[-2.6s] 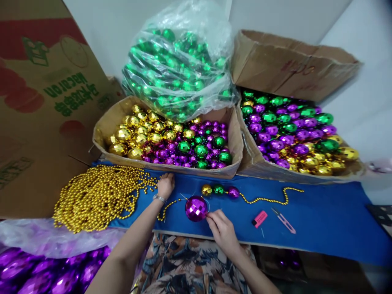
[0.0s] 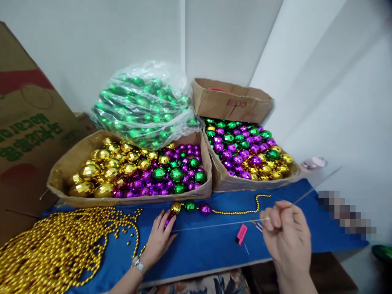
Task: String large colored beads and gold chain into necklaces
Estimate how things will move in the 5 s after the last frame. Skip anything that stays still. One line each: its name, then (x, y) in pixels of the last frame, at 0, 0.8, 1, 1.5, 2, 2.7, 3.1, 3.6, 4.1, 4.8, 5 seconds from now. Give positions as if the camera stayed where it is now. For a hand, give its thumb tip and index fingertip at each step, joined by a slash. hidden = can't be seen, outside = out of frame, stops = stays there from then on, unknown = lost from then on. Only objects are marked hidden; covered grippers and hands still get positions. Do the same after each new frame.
large purple faceted bead: (167, 220) (179, 231) (182, 225) stops
long threading needle: (314, 189) (246, 192) (247, 191) (253, 189) (249, 187) (246, 188) (235, 197) (217, 203) (212, 202) (205, 203) (201, 204)
medium purple faceted bead: hidden hidden hidden hidden hidden (221, 139) (218, 161) (178, 200) (222, 156) hidden hidden
large green faceted bead: (176, 175) (176, 175) (176, 175) (176, 175) (176, 175) (176, 175) (176, 175) (176, 175) (176, 175) (180, 169) (181, 168)
left hand: (171, 231)/(175, 217) (189, 224)/(193, 222) (223, 186)/(228, 179) (250, 159)/(243, 148) (245, 161)/(243, 158) (226, 150)/(224, 144) (219, 156)/(218, 151) (179, 195)/(180, 186) (222, 151)/(219, 147) (184, 182)/(183, 171) (189, 169)/(186, 163)
right hand: (286, 208)/(278, 207) (246, 201)/(237, 199) (247, 199)/(237, 198) (255, 197)/(243, 198) (252, 198)/(241, 198) (252, 202)/(240, 202) (243, 212)/(232, 208) (229, 222)/(219, 219) (221, 221)/(212, 218) (214, 221)/(207, 219) (213, 223)/(205, 221)

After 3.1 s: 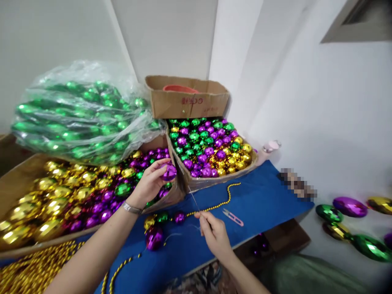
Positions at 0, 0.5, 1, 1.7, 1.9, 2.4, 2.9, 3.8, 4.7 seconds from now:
long threading needle: (195, 202) (176, 215) (169, 216) (165, 217) (161, 219) (153, 220) (160, 219) (166, 233) (163, 237)
medium purple faceted bead: (169, 172) (130, 225) (174, 165) hidden hidden hidden hidden hidden hidden
large green faceted bead: (143, 187) (143, 187) (143, 187) (142, 182) (141, 181) (130, 196) (144, 204) (145, 227) (143, 232)
left hand: (167, 167)/(170, 160) (128, 221)/(135, 206) (170, 161)/(172, 154) (151, 194)/(150, 181) (149, 181)/(147, 174) (125, 193)/(125, 190) (147, 212)/(137, 191) (147, 243)/(136, 215) (143, 244)/(134, 220)
right hand: (202, 217)/(194, 213) (186, 233)/(180, 231) (177, 235)/(170, 233) (173, 235)/(168, 234) (172, 238)/(166, 237) (167, 235)/(160, 235) (167, 230)/(162, 228) (172, 238)/(166, 238) (170, 242)/(164, 243)

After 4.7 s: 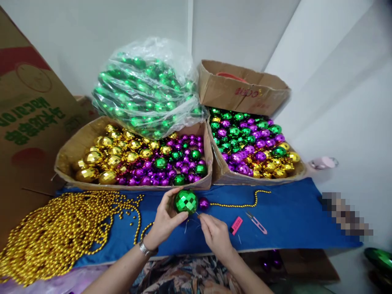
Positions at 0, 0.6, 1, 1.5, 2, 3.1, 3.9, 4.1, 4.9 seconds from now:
long threading needle: (197, 213) (196, 215) (196, 222) (194, 221) (208, 219) (193, 230) (188, 224) (184, 223) (178, 216)
large green faceted bead: (186, 203) (186, 203) (187, 212) (187, 211) (200, 211) (184, 225) (189, 233) stops
large gold faceted bead: hidden hidden hidden hidden hidden hidden (111, 176) (111, 176) (122, 165)
left hand: (187, 213)/(179, 190) (185, 213)/(178, 192) (178, 222)/(180, 202) (137, 206)/(142, 203) (136, 208)/(138, 206) (168, 217)/(169, 211) (181, 225)/(183, 225) (177, 214)/(181, 215) (127, 166)/(125, 158)
right hand: (204, 220)/(197, 219) (202, 221)/(196, 222) (199, 224)/(194, 230) (196, 224)/(193, 228) (208, 223)/(207, 229) (199, 235)/(195, 239) (191, 231)/(184, 229) (193, 230)/(186, 233) (192, 230)/(184, 227)

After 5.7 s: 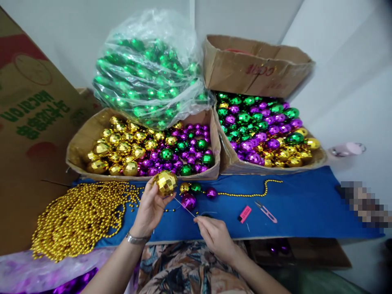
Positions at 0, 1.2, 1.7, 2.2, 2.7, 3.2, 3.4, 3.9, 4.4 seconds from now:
long threading needle: (186, 208) (199, 217) (201, 220) (195, 221) (197, 220) (198, 220) stops
large gold faceted bead: (166, 183) (187, 208) (191, 215) (185, 216) (188, 216) (189, 216) stops
small gold spacer bead: hidden hidden hidden (165, 201) (169, 203) (168, 202) (169, 201) (171, 201) (174, 204)
left hand: (158, 183)/(160, 175) (185, 221)/(181, 199) (147, 211)/(145, 212) (164, 200)/(166, 198) (168, 203)/(169, 198) (168, 200)/(169, 199) (169, 199)/(169, 199) (169, 197)/(170, 202) (173, 201)/(171, 200)
right hand: (201, 225)/(193, 223) (203, 219)/(198, 221) (204, 222)/(202, 231) (201, 224)/(197, 229) (203, 223)/(199, 228) (204, 224)/(200, 229) stops

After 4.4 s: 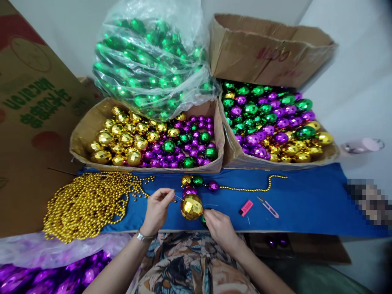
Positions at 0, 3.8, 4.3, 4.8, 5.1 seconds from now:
long threading needle: (201, 212) hidden (272, 183) (293, 177) (309, 172)
large gold faceted bead: (192, 207) (202, 205) stops
left hand: (174, 193)/(172, 192) (125, 201)/(128, 199) (130, 208)/(136, 204) (150, 194)/(152, 190) (193, 202)/(196, 197)

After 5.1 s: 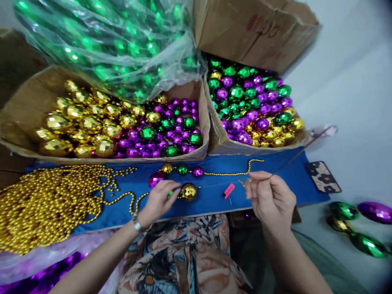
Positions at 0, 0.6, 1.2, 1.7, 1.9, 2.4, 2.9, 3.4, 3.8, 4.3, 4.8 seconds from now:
long threading needle: (295, 156) (330, 145) (274, 153) (199, 163) (187, 165) (184, 169) (191, 177) (188, 183) (194, 187) (191, 187) (188, 190)
large gold faceted bead: (189, 192) (177, 194) (165, 200) (153, 206) stops
large green faceted bead: (148, 134) (148, 134) (148, 134) (151, 132) (154, 127) (159, 146) (174, 166) (171, 174) (186, 182) (182, 183) (179, 185)
left hand: (178, 192)/(181, 186) (185, 204)/(197, 195) (168, 197)/(171, 190) (156, 140)/(156, 126) (153, 124)/(155, 120) (148, 137)/(157, 137) (174, 171)/(167, 151) (171, 180)/(164, 160) (142, 181)/(143, 176) (126, 179)/(129, 176) (124, 178)/(130, 175)
right hand: (261, 182)/(250, 176) (302, 161)/(294, 160) (267, 166)/(260, 162) (212, 179)/(204, 176) (204, 183)/(196, 180) (200, 185)/(192, 180) (199, 185)/(191, 181) (197, 189)/(188, 187) (199, 193)/(195, 196) (197, 194)/(192, 196) (194, 195)/(189, 198)

